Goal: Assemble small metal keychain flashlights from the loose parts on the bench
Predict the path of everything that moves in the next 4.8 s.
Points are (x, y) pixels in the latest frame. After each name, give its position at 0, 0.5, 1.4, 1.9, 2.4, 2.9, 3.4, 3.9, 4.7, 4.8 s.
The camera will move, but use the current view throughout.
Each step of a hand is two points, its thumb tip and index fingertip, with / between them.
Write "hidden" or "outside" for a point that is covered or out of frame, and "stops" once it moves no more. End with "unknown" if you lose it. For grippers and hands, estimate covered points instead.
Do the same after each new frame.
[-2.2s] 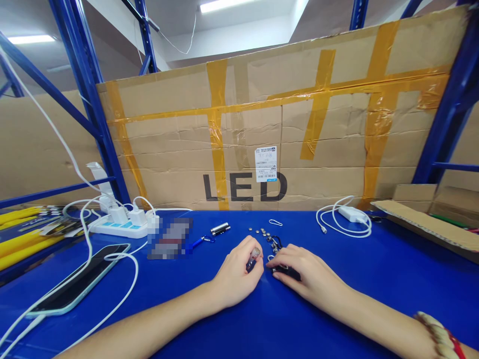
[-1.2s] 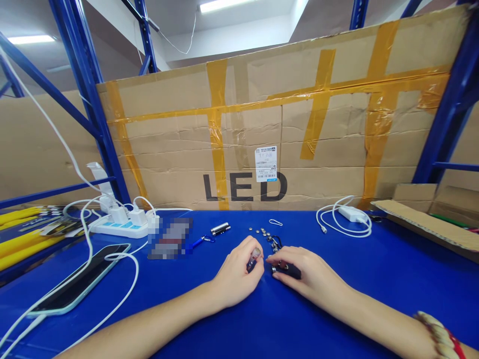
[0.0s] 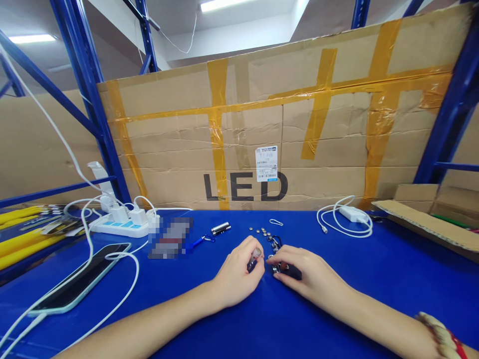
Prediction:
right hand: (279, 271)/(266, 267) (278, 264)/(269, 262) (279, 248)/(276, 242) (278, 248)/(276, 245) (280, 240)/(277, 241) (282, 237)/(277, 238) (281, 239)/(277, 241) stops

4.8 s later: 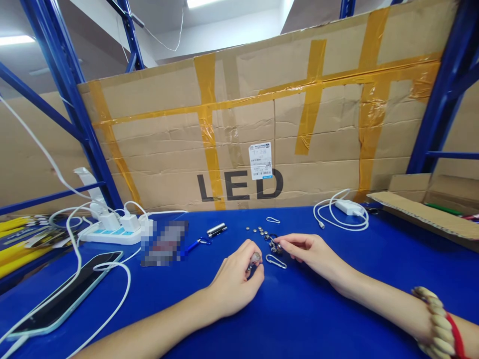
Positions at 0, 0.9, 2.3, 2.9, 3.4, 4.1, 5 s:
right hand: (277, 241)/(272, 243) (275, 246)/(270, 247) (273, 248)/(269, 249) stops

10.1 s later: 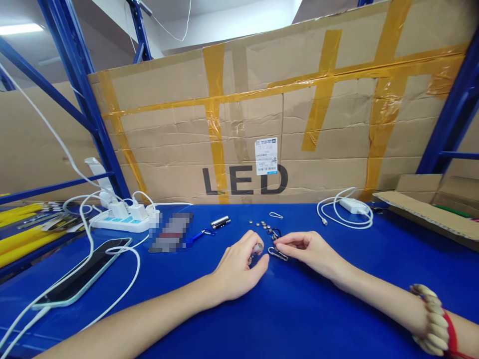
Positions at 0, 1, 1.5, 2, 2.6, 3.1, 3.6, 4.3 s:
left hand: (265, 256)/(262, 257) (266, 250)/(262, 258) (265, 248)/(263, 256) (267, 246)/(269, 251) stops

